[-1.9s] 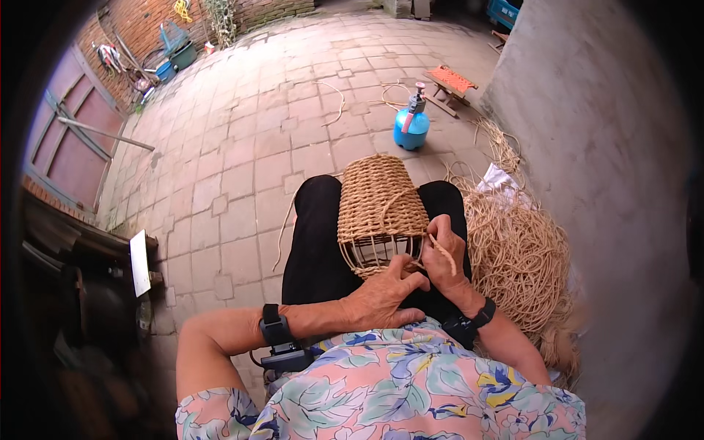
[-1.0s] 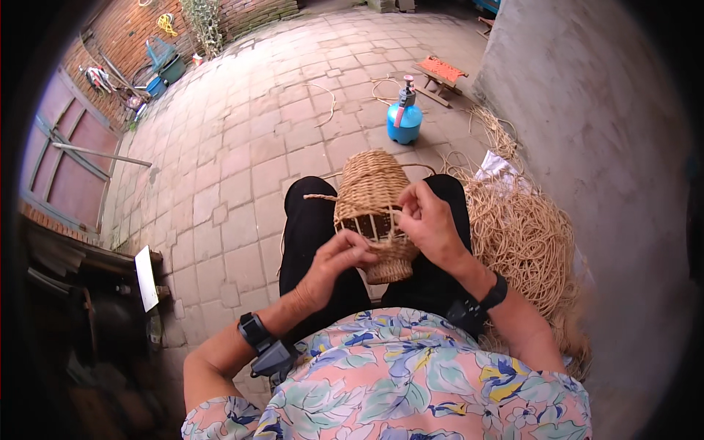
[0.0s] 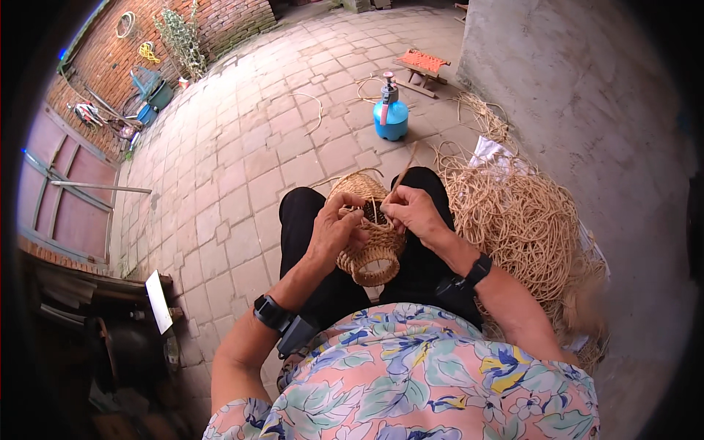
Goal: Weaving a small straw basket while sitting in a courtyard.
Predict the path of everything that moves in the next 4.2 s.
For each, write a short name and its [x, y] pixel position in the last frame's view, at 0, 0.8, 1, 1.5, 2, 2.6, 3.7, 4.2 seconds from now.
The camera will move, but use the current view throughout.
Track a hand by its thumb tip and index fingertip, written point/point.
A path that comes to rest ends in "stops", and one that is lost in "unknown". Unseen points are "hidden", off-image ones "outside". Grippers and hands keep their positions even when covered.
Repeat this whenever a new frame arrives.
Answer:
short twisted straw cord: [394, 189] [401, 210] [415, 217] [382, 209] [395, 210] [391, 219] [374, 208] [390, 229]
left hand: [360, 214]/[362, 206] [339, 214]/[334, 200] [370, 218]/[376, 204] [361, 218]/[362, 210] [350, 215]/[348, 201] [357, 223]/[355, 223] [357, 211]/[355, 203] [372, 221]/[376, 214]
right hand: [384, 206]/[385, 210] [417, 219]/[418, 221] [423, 210]/[423, 212] [387, 215]/[392, 206] [415, 215]/[415, 211] [398, 213]/[399, 214] [384, 222]/[383, 203] [407, 228]/[404, 224]

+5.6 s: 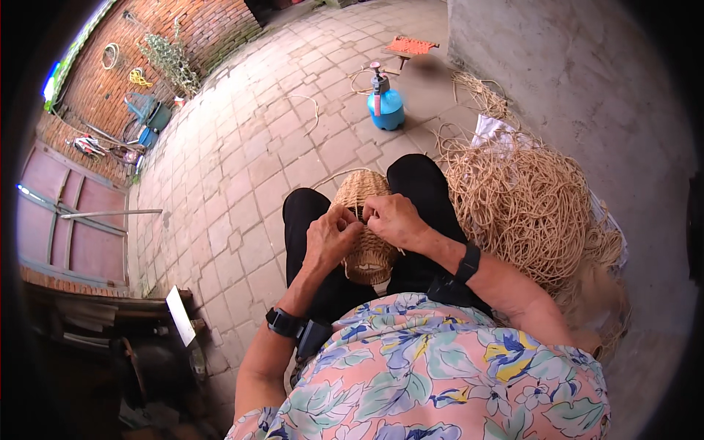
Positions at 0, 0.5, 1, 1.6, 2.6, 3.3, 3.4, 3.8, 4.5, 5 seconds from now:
short twisted straw cord: [364, 221] [366, 219] [371, 213] [377, 227] [384, 216] hidden hidden hidden hidden hidden
long twisted straw cord: hidden hidden hidden hidden hidden hidden hidden hidden [464, 227] [403, 204]
left hand: [359, 226]/[350, 227] [358, 227]/[351, 225] [363, 229]/[364, 224] [367, 234]/[365, 224] [377, 226]/[375, 214] [372, 217]/[367, 216] [367, 215]/[364, 216] [360, 214]/[357, 220] [358, 210]/[354, 218] [361, 206]/[361, 208]
right hand: [370, 218]/[372, 215] [375, 215]/[373, 210] [377, 220]/[372, 210] [390, 231]/[392, 222] [392, 199]/[402, 218] [411, 181]/[412, 210] [430, 179]/[428, 204] [503, 231]/[502, 240] [469, 220]/[467, 229] [416, 213]/[413, 214]

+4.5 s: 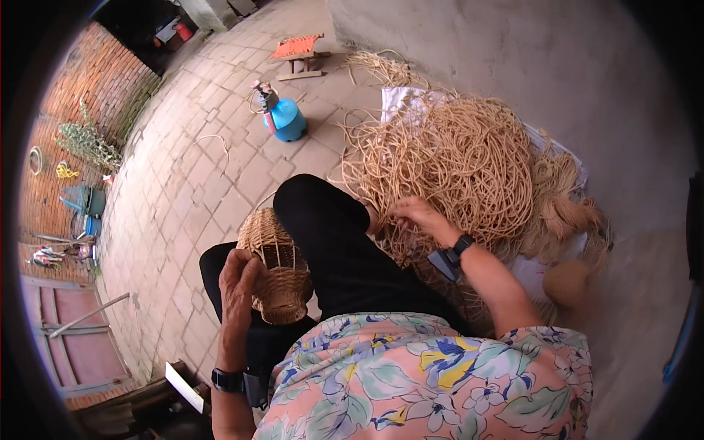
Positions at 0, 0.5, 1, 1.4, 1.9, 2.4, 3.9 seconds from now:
small woven straw basket: [275, 265] [273, 271] [277, 263] [271, 268] [271, 269] [257, 278] [247, 290]
long twisted straw cord: [391, 217] [298, 234] [302, 224] [300, 253] [299, 255] [251, 244] [225, 266]
left hand: [256, 258]/[256, 267] [259, 251]/[261, 253] [256, 251]/[258, 255] [236, 274]/[234, 274] [277, 259]/[280, 252] [237, 246]/[236, 238] [216, 279]/[214, 275]
right hand: [393, 208]/[394, 218] [313, 238]/[312, 239] [313, 234]/[318, 231] [315, 258]/[320, 256] [308, 262]/[309, 258] [259, 248]/[258, 248] [233, 266]/[232, 264]

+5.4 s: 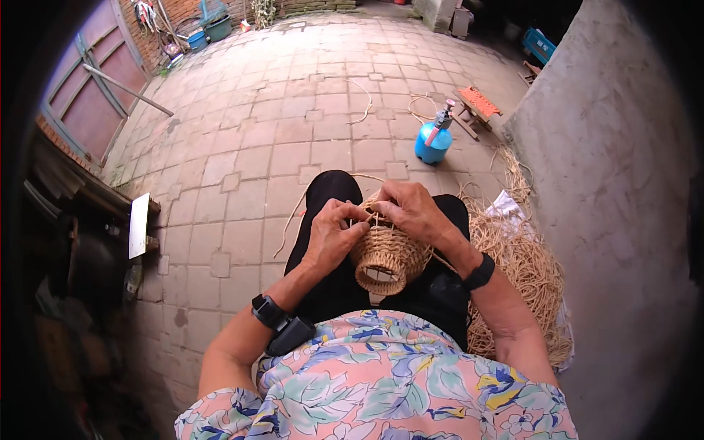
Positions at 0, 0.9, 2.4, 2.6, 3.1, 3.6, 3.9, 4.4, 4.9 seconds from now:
long twisted straw cord: [371, 210] [390, 221] [362, 215] [359, 212] stops
left hand: [365, 223]/[362, 217] [367, 222]/[362, 226] [367, 225]/[366, 228] [353, 218]/[355, 219] [345, 216]/[349, 219] [354, 216]/[358, 223] [354, 218]/[359, 224] [356, 218]/[359, 223] [360, 219]/[360, 226]
right hand: [377, 207]/[382, 207] [462, 397]/[424, 388] [375, 221]/[377, 216] [377, 212]/[380, 208] [372, 211]/[374, 208] [372, 218]/[368, 214] [375, 221]/[370, 217] [374, 226]/[371, 219] [363, 231]/[357, 211]

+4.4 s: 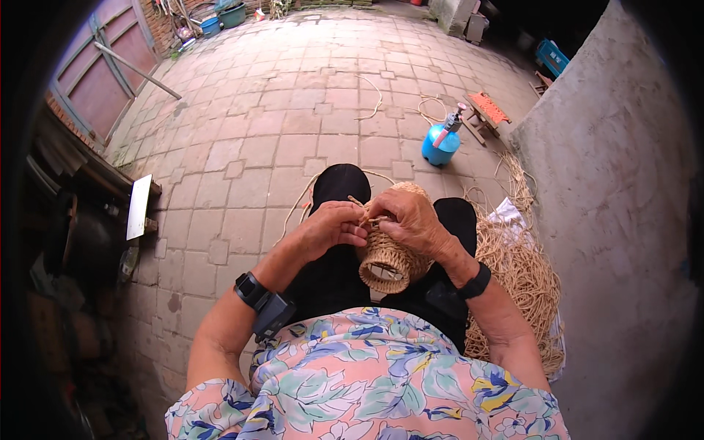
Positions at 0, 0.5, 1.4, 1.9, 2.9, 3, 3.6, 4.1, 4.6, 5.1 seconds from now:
left hand: [363, 213]/[365, 219] [367, 215]/[366, 221] [369, 212]/[371, 214] [369, 214]/[369, 215] [359, 215]/[355, 211] [360, 221]/[356, 219] [365, 229]/[362, 231] [373, 222]/[374, 216] [373, 218]/[369, 216] [370, 217]/[368, 216]
right hand: [381, 222]/[378, 215] [370, 226]/[365, 206] [371, 189]/[375, 196] [375, 205]/[379, 205] [377, 221]/[380, 217] [378, 222]/[379, 216] [380, 229]/[383, 221] [389, 223]/[393, 219] [386, 213]/[394, 212] [387, 221]/[382, 214]

